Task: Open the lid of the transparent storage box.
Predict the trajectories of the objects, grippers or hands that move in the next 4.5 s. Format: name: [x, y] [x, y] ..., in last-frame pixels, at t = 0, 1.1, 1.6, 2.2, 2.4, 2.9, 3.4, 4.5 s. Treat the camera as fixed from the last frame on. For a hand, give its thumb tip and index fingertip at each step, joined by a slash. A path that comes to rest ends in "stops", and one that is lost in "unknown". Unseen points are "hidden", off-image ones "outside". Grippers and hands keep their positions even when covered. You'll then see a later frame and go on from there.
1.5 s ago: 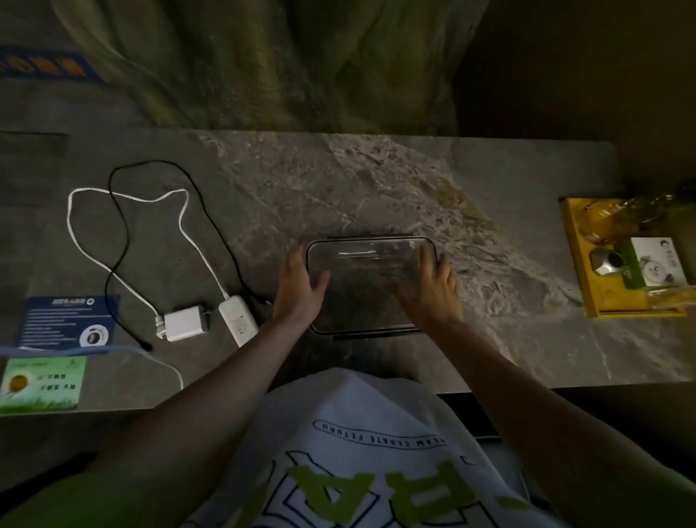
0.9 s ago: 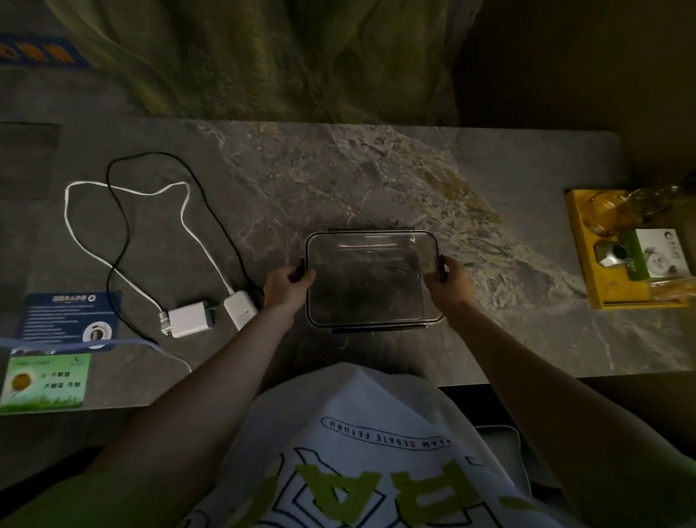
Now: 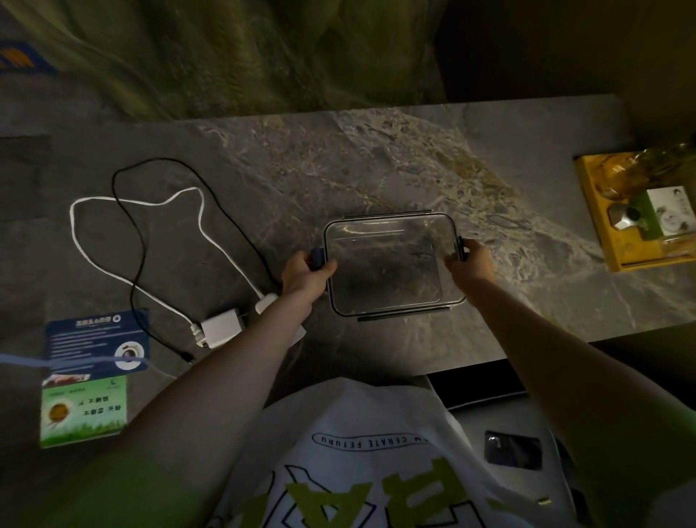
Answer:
left hand: [333, 260]/[318, 257] [336, 261]/[305, 241] [402, 234]/[381, 205] [401, 234]/[381, 211] [397, 236]/[379, 210] [397, 238]/[382, 193] stops
right hand: [443, 258]/[455, 243] [446, 270]/[460, 273] [430, 290]/[426, 296] [430, 292]/[430, 304] stops

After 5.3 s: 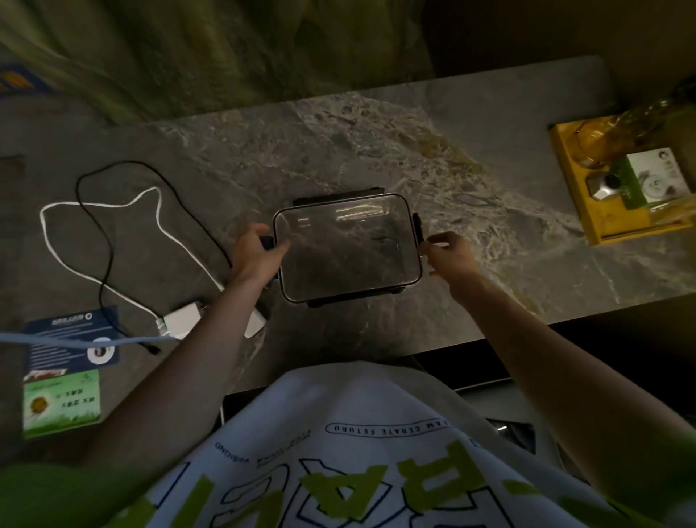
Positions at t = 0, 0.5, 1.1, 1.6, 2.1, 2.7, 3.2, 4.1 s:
transparent box lid with black latches: [347, 247] [348, 247] [348, 216] [362, 189] [372, 189] [379, 197] [383, 197] [456, 225]
left hand: [286, 238]/[267, 229] [275, 256]/[272, 249] [272, 222]/[261, 210] [240, 198]/[263, 200] [253, 173]/[271, 196] [277, 179]/[275, 199] [294, 198]/[284, 181] [406, 182]/[401, 166]
right hand: [419, 244]/[427, 243] [417, 241]/[419, 238] [426, 223]/[429, 219] [464, 208]/[452, 209] [501, 184]/[466, 191] [499, 178]/[490, 203] [478, 203]/[485, 197] [521, 267]/[523, 262]

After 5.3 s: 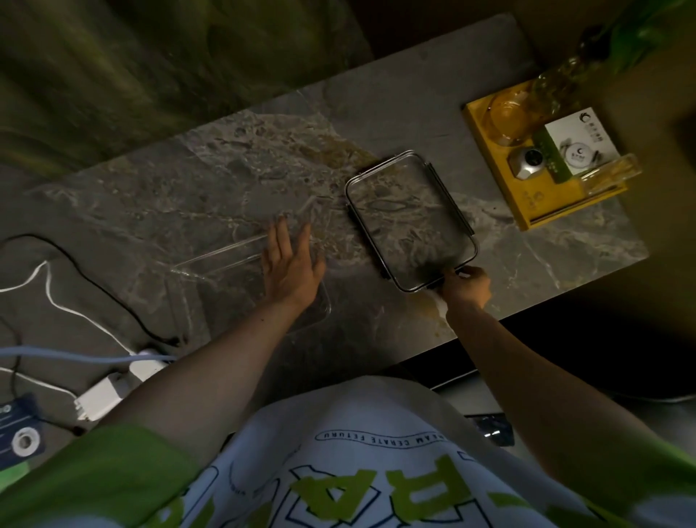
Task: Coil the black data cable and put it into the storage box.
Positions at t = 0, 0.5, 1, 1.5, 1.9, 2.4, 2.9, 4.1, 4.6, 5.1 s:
transparent box lid with black latches: [411, 221] [410, 222] [408, 224] [363, 239] stops
black data cable: [11, 238] [11, 238] [11, 238] [11, 238] [11, 238] [11, 238] [16, 242] [1, 251] [40, 270] [90, 287]
left hand: [320, 254]/[304, 223] [321, 254]/[304, 223] [312, 262]/[293, 219] [236, 306]/[209, 270] [143, 353]/[115, 329] [64, 421]/[44, 412] [51, 421]/[31, 424] outside/[5, 412] outside outside
right hand: [446, 268]/[457, 272] [442, 268]/[457, 276] [419, 268]/[445, 260] [309, 270]/[336, 232] [194, 305]/[209, 251] [94, 360]/[92, 310] [101, 378]/[96, 345] [19, 363]/outside outside outside

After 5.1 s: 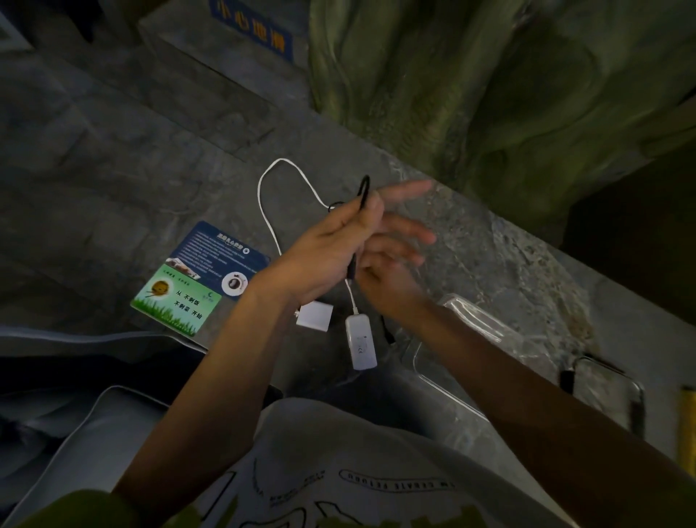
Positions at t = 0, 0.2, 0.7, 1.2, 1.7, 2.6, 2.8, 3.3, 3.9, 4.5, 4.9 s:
black data cable: [357, 234] [358, 240] [373, 250] [425, 256] [480, 239] [478, 242] [473, 252] [466, 233] [479, 224] [482, 258] [484, 226]
left hand: [384, 199]/[428, 190] [386, 183]/[397, 147] [398, 151]/[378, 103] [419, 160]/[400, 101] [482, 195]/[484, 168] [692, 268]/outside [665, 202]/outside [577, 135]/[556, 88] [547, 228]/[547, 195] [577, 327]/[607, 334] [695, 273]/outside
right hand: [358, 258]/[346, 248] [351, 266]/[344, 283] [401, 294]/[397, 300] [486, 278]/[465, 279] [576, 242]/[551, 239] [600, 192]/[590, 203] [545, 235]/[543, 236] [537, 273]/[523, 280] [614, 242]/[607, 242] [652, 217]/[676, 207] [583, 227]/[594, 227]

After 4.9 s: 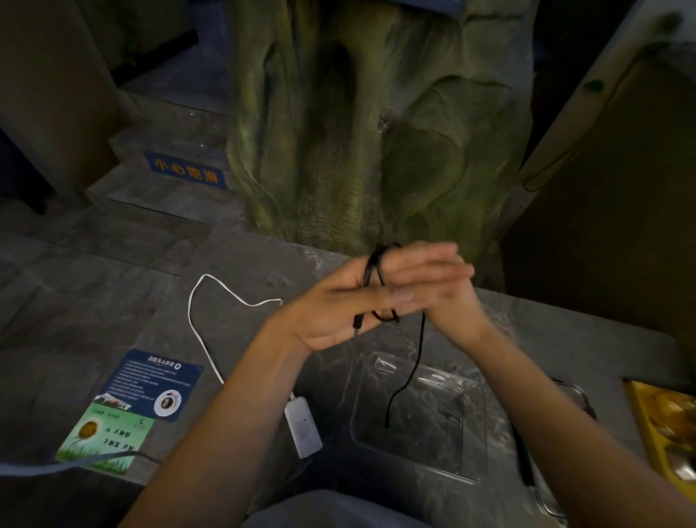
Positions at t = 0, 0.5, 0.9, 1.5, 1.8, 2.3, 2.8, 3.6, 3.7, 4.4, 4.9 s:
black data cable: [381, 285] [342, 237] [329, 257] [385, 309] [394, 317] [367, 255] [346, 240] [362, 288] [367, 294] [387, 300] [392, 299]
left hand: [416, 293]/[449, 253] [367, 223]/[336, 175] [354, 260]/[338, 215] [399, 353]/[411, 331] [413, 351]/[449, 333] [403, 249]/[419, 209] [373, 226]/[361, 185] [386, 295]/[384, 310] [391, 302]/[383, 321] [412, 278]/[372, 302] [399, 267]/[367, 288]
right hand: [392, 275]/[388, 274] [386, 296]/[376, 297] [406, 298]/[404, 299] [415, 264]/[419, 252] [418, 250]/[422, 242] [398, 276]/[397, 282] [387, 300]/[376, 296] [420, 275]/[421, 262] [423, 266]/[426, 247] [401, 237]/[386, 241] [414, 269]/[378, 259]

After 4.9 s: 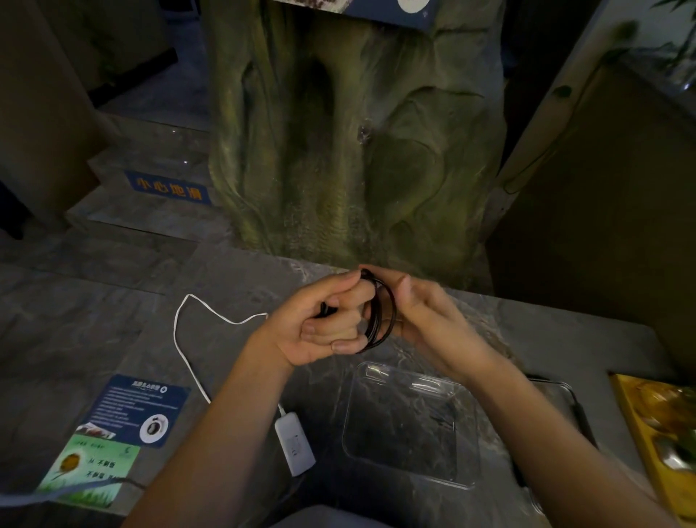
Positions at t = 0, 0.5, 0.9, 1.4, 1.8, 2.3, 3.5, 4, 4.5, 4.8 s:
black data cable: [370, 311] [375, 306] [380, 299] [381, 294] [383, 294] [385, 295] [381, 298] [380, 295] [388, 309] [391, 310]
left hand: [374, 279]/[344, 302] [382, 277]/[357, 308] [373, 268]/[366, 301] [373, 261]/[383, 253] [356, 258]/[380, 257] [380, 261]/[372, 246] [381, 267]/[383, 270] [372, 258]/[377, 282] [385, 272]/[386, 290] [393, 282]/[397, 295]
right hand: [389, 281]/[356, 272] [378, 302]/[373, 274] [385, 292]/[383, 263] [389, 287]/[397, 252] [389, 288]/[386, 259] [392, 286]/[391, 260] [390, 290]/[385, 272] [385, 301]/[386, 266] [403, 285]/[397, 274] [416, 281]/[412, 276]

